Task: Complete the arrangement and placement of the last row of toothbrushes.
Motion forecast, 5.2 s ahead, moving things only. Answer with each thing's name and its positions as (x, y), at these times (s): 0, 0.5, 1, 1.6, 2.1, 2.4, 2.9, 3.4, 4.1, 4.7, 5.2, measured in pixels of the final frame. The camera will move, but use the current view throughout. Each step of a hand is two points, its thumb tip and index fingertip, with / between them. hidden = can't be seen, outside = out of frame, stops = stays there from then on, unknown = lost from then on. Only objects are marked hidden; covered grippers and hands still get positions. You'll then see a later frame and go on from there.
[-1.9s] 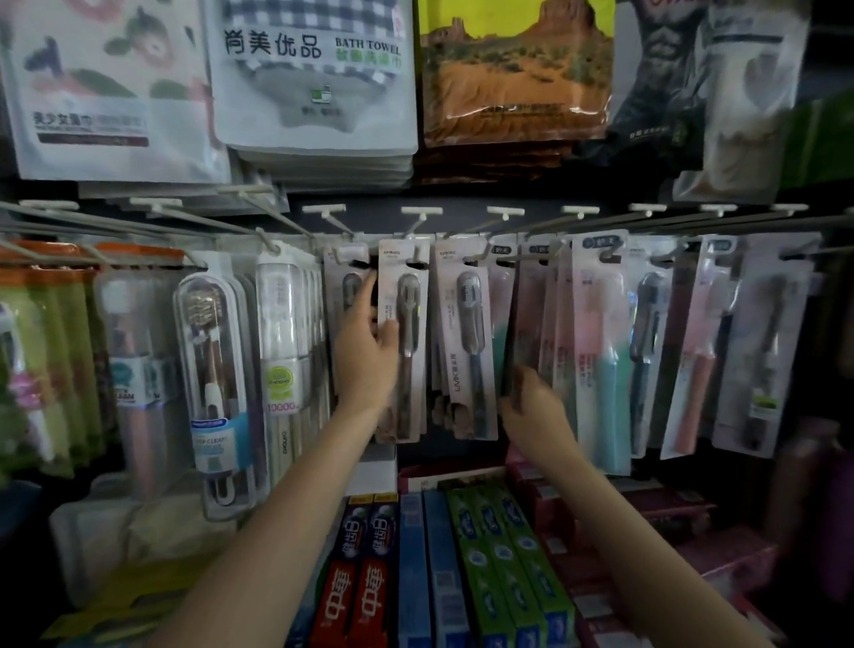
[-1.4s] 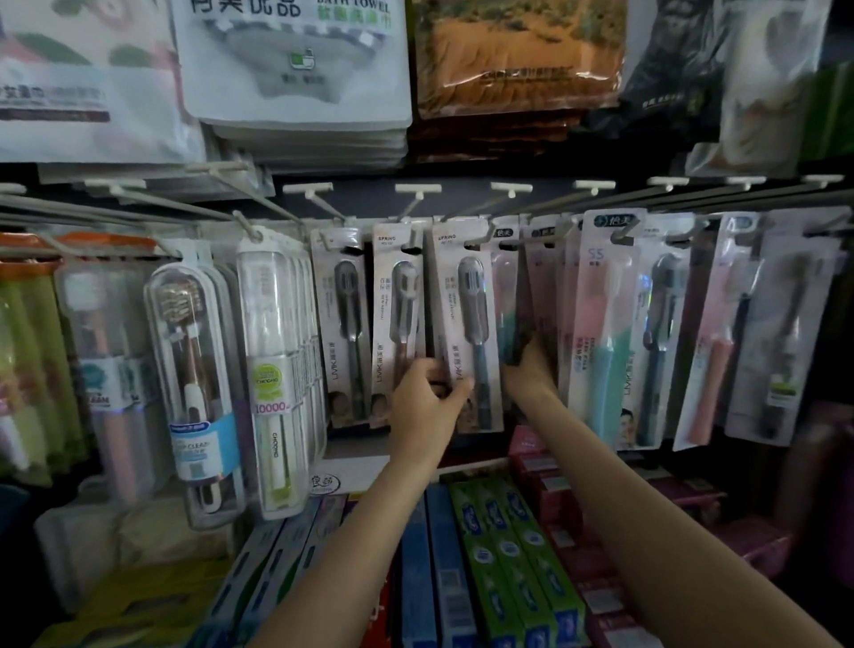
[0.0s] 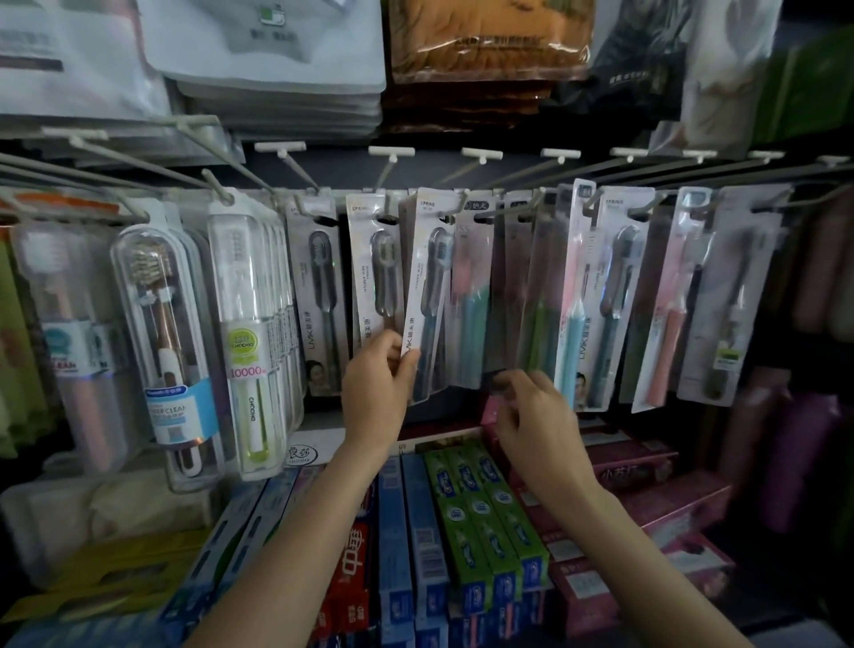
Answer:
teal toothbrush in pink pack: (574, 297) (574, 297) (566, 306) (603, 308) (501, 302) (479, 302) (481, 291) (481, 291) (481, 291) hidden hidden
teal toothbrush in pink pack: hidden hidden hidden (564, 284) (564, 284) (564, 284) (568, 290) (582, 339) (521, 289) (486, 306) (482, 292)
right hand: (507, 393)/(493, 371) (609, 318)/(643, 298) (547, 337)/(565, 315) (602, 328)/(608, 289) (503, 302)/(510, 281) (479, 333)/(502, 295) (555, 313)/(590, 259) (563, 346)/(549, 291) (528, 311)/(529, 242) (482, 352)/(500, 317) (478, 376)/(498, 332)

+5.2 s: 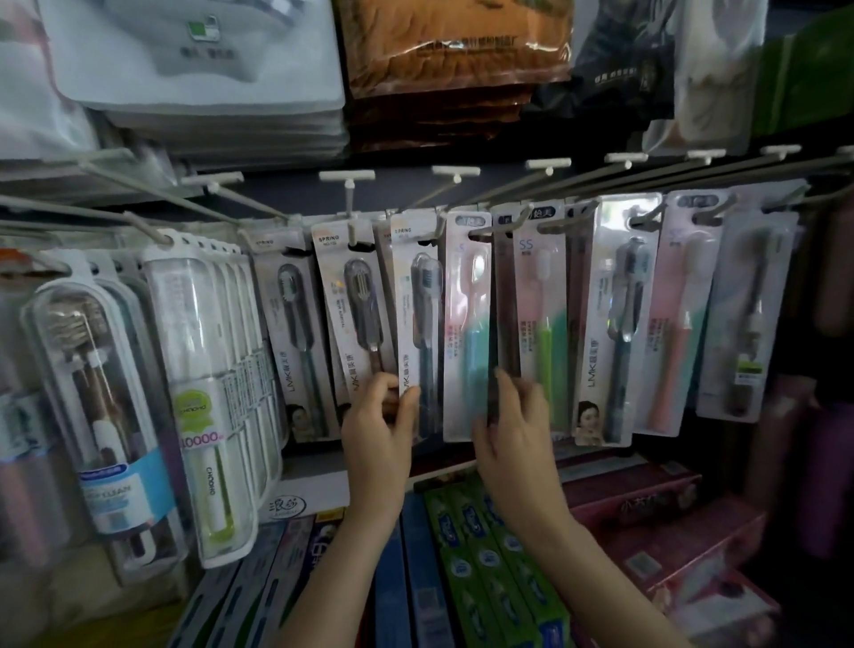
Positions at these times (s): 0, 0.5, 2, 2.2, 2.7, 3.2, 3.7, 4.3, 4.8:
green toothbrush in pink pack: (542, 321) (543, 306) (757, 299) (737, 316) (741, 312) (725, 311) stops
gray-blue toothbrush in white pack: (617, 321) (617, 321) (617, 321) (660, 325) (647, 324) (661, 347) (486, 382) (466, 340) (436, 342)
left hand: (414, 386)/(409, 398) (410, 386)/(404, 396) (597, 280)/(587, 272) (609, 281)/(609, 275) (604, 299)/(607, 292) (610, 313)/(610, 308) (436, 348)/(430, 331) (421, 277)/(409, 252) (418, 337)/(418, 299)
right hand: (476, 412)/(494, 360) (537, 368)/(567, 308) (730, 319)/(742, 323) (705, 335)/(724, 335) (697, 331)/(724, 297) (613, 360)/(643, 298) (505, 405)/(509, 335) (487, 373)/(481, 319) (599, 361)/(633, 327)

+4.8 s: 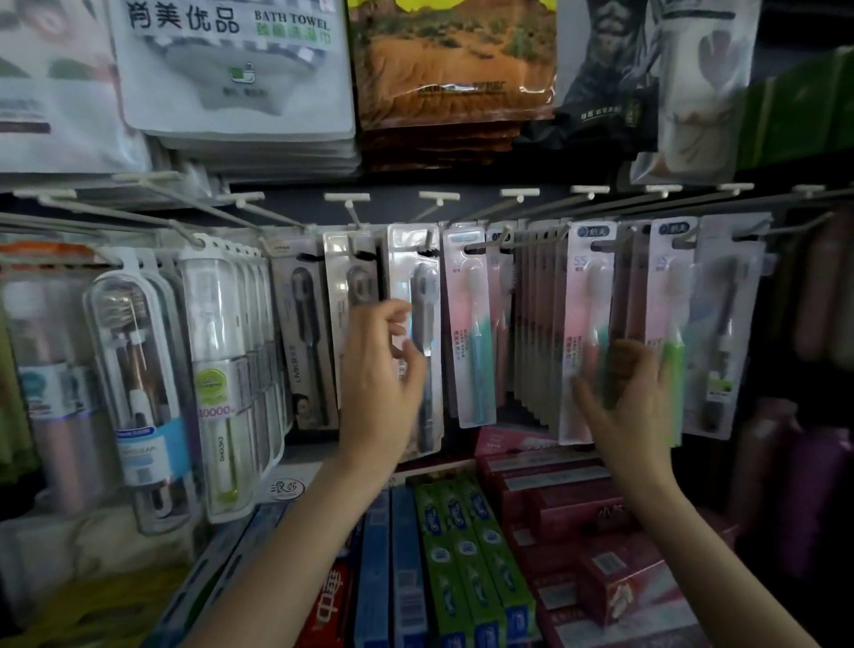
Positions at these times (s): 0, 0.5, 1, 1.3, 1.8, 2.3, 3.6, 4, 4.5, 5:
green toothbrush in pink pack: hidden (591, 322) (591, 322) (591, 322) (584, 323) (614, 336) (664, 330) (664, 330) (664, 330) (671, 329)
pink toothbrush in pink pack: (586, 331) (606, 326) (540, 320) (524, 325) (515, 305) stops
bunch of green toothbrush packs: hidden hidden hidden hidden hidden (566, 324) (527, 312) (531, 314) (581, 325) (618, 343)
left hand: (407, 337)/(407, 304) (497, 383)/(490, 335) (496, 374)/(489, 330) (487, 379)/(482, 342) (460, 379)/(477, 363) (463, 386)/(474, 398) (447, 384)/(458, 404) (445, 384)/(456, 405) (452, 415)/(467, 400) (575, 387)/(574, 355)
right hand: (574, 369)/(608, 340) (614, 412)/(630, 350) (529, 380)/(564, 314) (513, 372)/(545, 335) (553, 375)/(600, 324) (605, 402)/(636, 345) (463, 381)/(522, 351) (468, 390)/(513, 366) (544, 426)/(588, 393) (646, 345)/(701, 296)

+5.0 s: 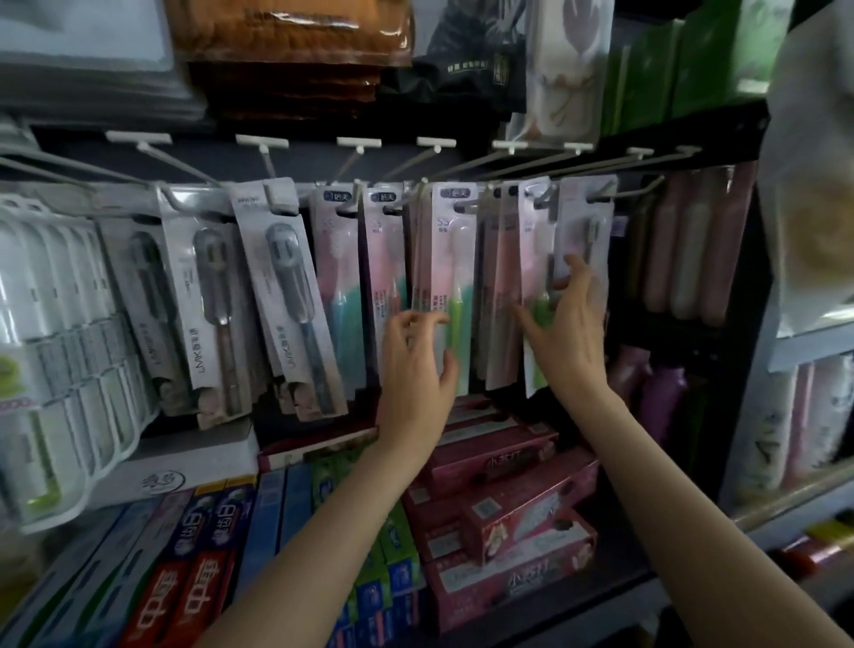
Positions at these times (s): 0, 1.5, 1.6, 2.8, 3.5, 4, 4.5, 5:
green toothbrush in pink pack: (536, 287) (491, 280) (491, 298) (457, 295) (463, 287) stops
pink toothbrush in pink pack: hidden (515, 283) (515, 283) (583, 265) (501, 329) (421, 308) (390, 294) (394, 267)
green toothbrush in pink pack: hidden hidden hidden (521, 264) (521, 264) (521, 264) (521, 264) (546, 278)
left hand: (450, 348)/(448, 317) (457, 244)/(447, 223) (455, 241)/(435, 218) (451, 223)/(432, 175) (427, 308)/(413, 268) (387, 264)/(340, 207) (378, 246)/(366, 213) (469, 278)/(444, 249)
right hand: (515, 304)/(562, 255) (491, 308)/(500, 277) (532, 275)/(539, 260) (571, 289)/(606, 252) (486, 364)/(514, 308) (437, 317)/(454, 289) (507, 324)/(532, 291) (496, 287)/(533, 260)

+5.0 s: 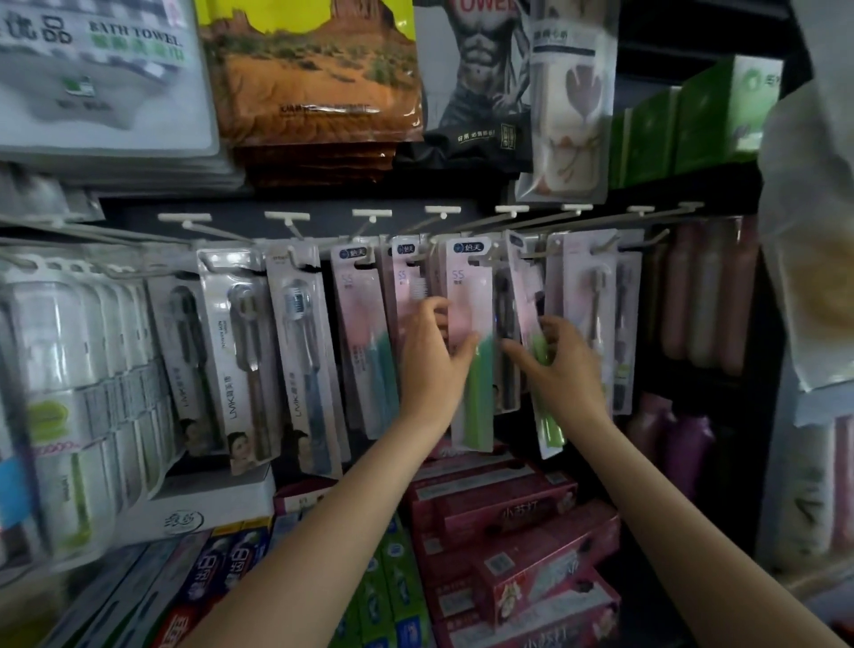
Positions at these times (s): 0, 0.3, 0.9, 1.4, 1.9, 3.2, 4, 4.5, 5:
green toothbrush in pink pack: (534, 345) (559, 340) (530, 326) (503, 346) (486, 340) (482, 339) (471, 338) stops
gray-blue toothbrush in white pack: hidden hidden hidden hidden hidden (503, 325) (503, 325) (546, 320) (567, 372)
left hand: (477, 329)/(453, 301) (455, 330)/(454, 316) (455, 334)/(458, 326) (454, 333)/(456, 330) (468, 338)/(464, 343) (456, 342)/(448, 351) (448, 340)/(440, 349) stops
right hand: (504, 337)/(541, 309) (532, 348)/(548, 304) (512, 361)/(539, 291) (484, 363)/(516, 311) (489, 376)/(520, 340) (537, 377)/(589, 321) (494, 359)/(535, 320) (564, 347)/(560, 299) (584, 387)/(564, 342)

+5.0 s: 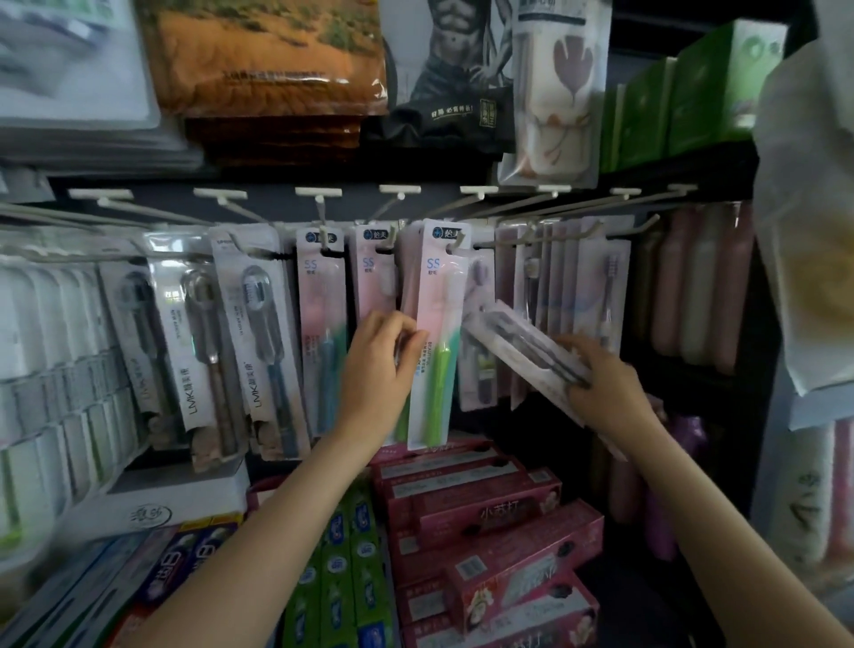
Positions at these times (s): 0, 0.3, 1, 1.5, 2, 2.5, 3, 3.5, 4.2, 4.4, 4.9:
green toothbrush in pink pack: (438, 334) (446, 345) (438, 338) (438, 338) (438, 338) (438, 338) (458, 334) (444, 334) (428, 333) (422, 332) (436, 331)
gray-blue toothbrush in white pack: (550, 367) (508, 369) (203, 398) (186, 420) (286, 357) (256, 347) stops
purple toothbrush in pale pack: hidden hidden hidden hidden hidden hidden hidden (525, 326) (550, 319) (563, 329) (536, 316)
left hand: (421, 331)/(414, 341) (433, 347)/(421, 329) (160, 351)/(92, 309) (157, 356)/(116, 311) (243, 302)/(216, 259) (341, 349)/(347, 315) (448, 347)/(439, 343) (440, 332)/(430, 337) (425, 334)/(414, 340) (417, 333)/(408, 339) (404, 387)/(402, 387)
right hand: (568, 383)/(549, 335) (531, 415)/(530, 358) (231, 424)/(232, 361) (332, 397)/(308, 383) (356, 407)/(334, 398) (473, 383)/(455, 380) (464, 355)/(481, 336) (534, 341)/(534, 307) (566, 346)/(570, 310) (567, 352)/(579, 322) (540, 371)/(550, 344)

